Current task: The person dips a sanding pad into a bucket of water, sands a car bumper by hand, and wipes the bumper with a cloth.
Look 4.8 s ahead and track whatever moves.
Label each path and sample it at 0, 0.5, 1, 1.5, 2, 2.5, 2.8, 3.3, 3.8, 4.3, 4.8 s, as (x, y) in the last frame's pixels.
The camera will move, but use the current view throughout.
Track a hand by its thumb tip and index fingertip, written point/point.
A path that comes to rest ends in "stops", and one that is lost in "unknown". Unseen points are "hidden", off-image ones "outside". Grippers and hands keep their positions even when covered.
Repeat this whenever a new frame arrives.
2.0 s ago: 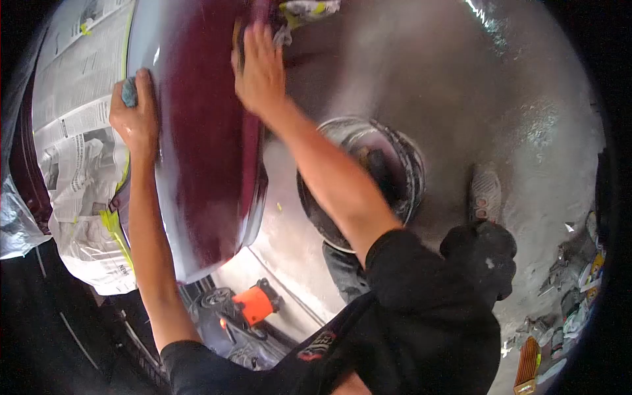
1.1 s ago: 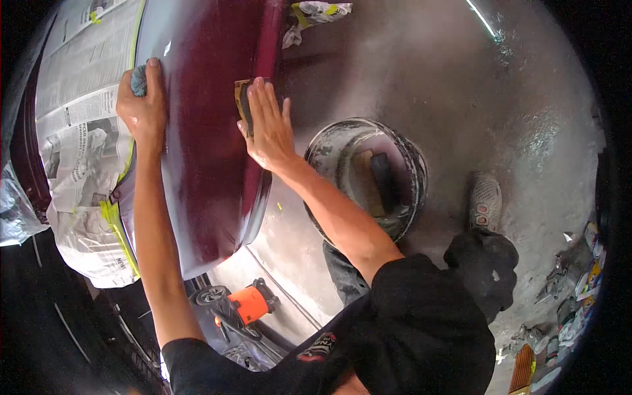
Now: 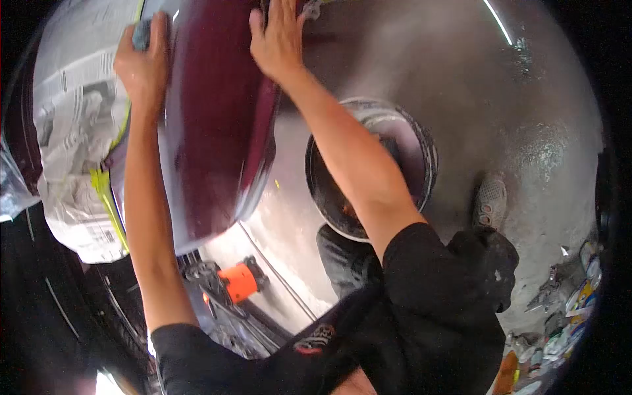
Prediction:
dark sanding pad: (265, 10) (263, 56) (272, 71) (267, 75) hidden hidden hidden hidden hidden outside outside
right hand: (249, 23)/outside (246, 74)/(269, 42) (262, 82)/(277, 53) (260, 102)/(274, 72) (289, 63)/(278, 67) (283, 63)/(259, 72) (293, 28)/(266, 37) (284, 37)/(258, 45) (305, 23)/(299, 25) (279, 2)/outside (257, 5)/outside

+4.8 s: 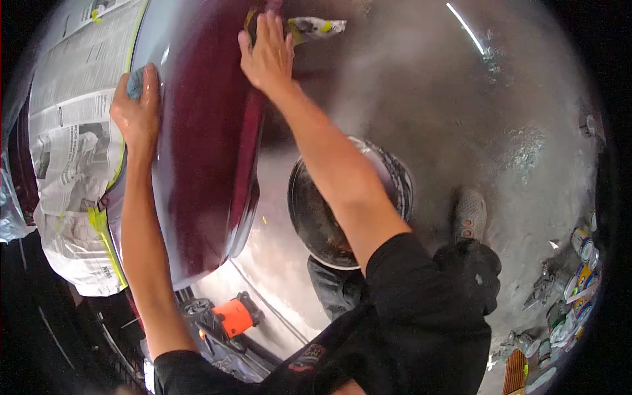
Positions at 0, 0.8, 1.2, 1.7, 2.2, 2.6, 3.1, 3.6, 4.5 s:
dark sanding pad: (254, 24) (265, 20) hidden hidden hidden (284, 30) (253, 72) (180, 153) (232, 198)
right hand: (236, 55)/(260, 29) (254, 43)/(272, 22) (257, 34)/(285, 26) (277, 58)/(249, 64) (265, 71)/(244, 79) (274, 42)/(278, 38) (241, 78)/(262, 54) (180, 163)/(181, 115) (225, 203)/(236, 167)

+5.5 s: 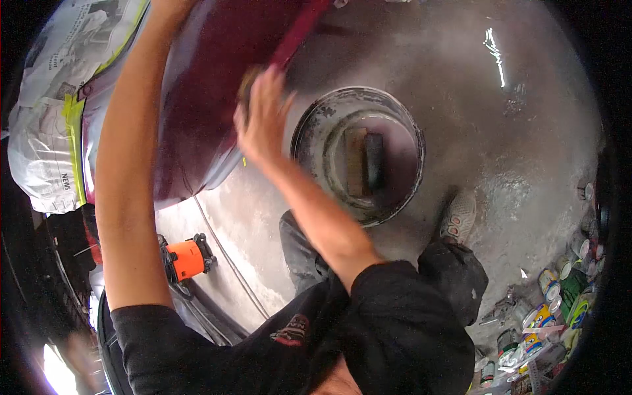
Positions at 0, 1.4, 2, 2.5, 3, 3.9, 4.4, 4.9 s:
blue cloth: hidden hidden (323, 101) (356, 127) (373, 141) (87, 143) (138, 51) hidden
black water bucket: (357, 157) (357, 157) (357, 157) (357, 156) (359, 156) (366, 149) (386, 129) (400, 123)
left hand: outside outside (333, 128)/(314, 86) (411, 156)/(403, 133) (381, 148)/(366, 140) (89, 131)/(76, 157) (158, 51)/(132, 38) (101, 204)/(95, 211)
right hand: (236, 110)/(260, 78) (333, 11)/(305, 12) (344, 93)/(346, 79) (347, 94)/(359, 87) (357, 91)/(367, 88) (362, 87)/(370, 82) (397, 77)/(407, 72) (388, 85)/(380, 72)

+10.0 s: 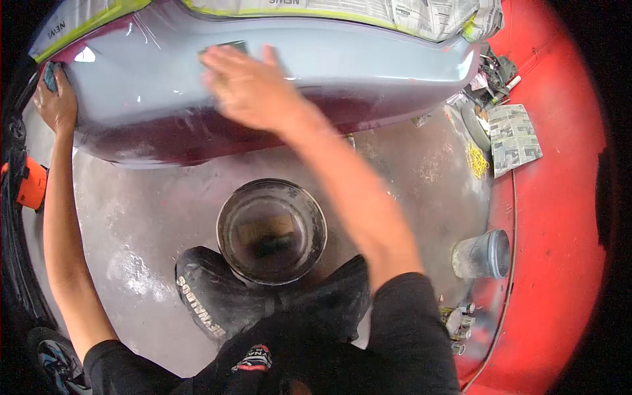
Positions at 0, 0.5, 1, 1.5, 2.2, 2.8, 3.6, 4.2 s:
dark sanding pad: (225, 57) (235, 48) (287, 35) (319, 41) (203, 48) (177, 46) (157, 35) (165, 37)
right hand: (225, 80)/(229, 54) (233, 66)/(231, 46) (273, 56)/(274, 35) (293, 58)/(299, 41) (171, 70)/(186, 50) (142, 55)/(161, 41) (134, 54)/(152, 27) (134, 52)/(152, 35)

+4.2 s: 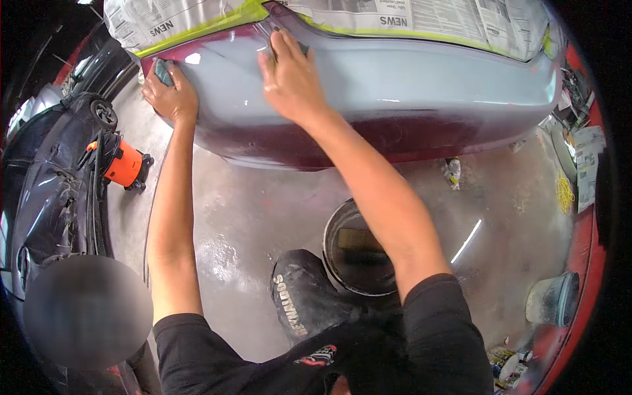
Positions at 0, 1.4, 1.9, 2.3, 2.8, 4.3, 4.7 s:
dark sanding pad: (290, 49) (288, 50) (294, 64) (327, 64) (336, 61) (403, 70) (326, 72)
right hand: (260, 60)/(276, 46) (251, 59)/(271, 38) (269, 74)/(284, 43) (308, 71)/(319, 57) (300, 65)/(314, 59) (386, 90)/(388, 67) (297, 91)/(311, 71)

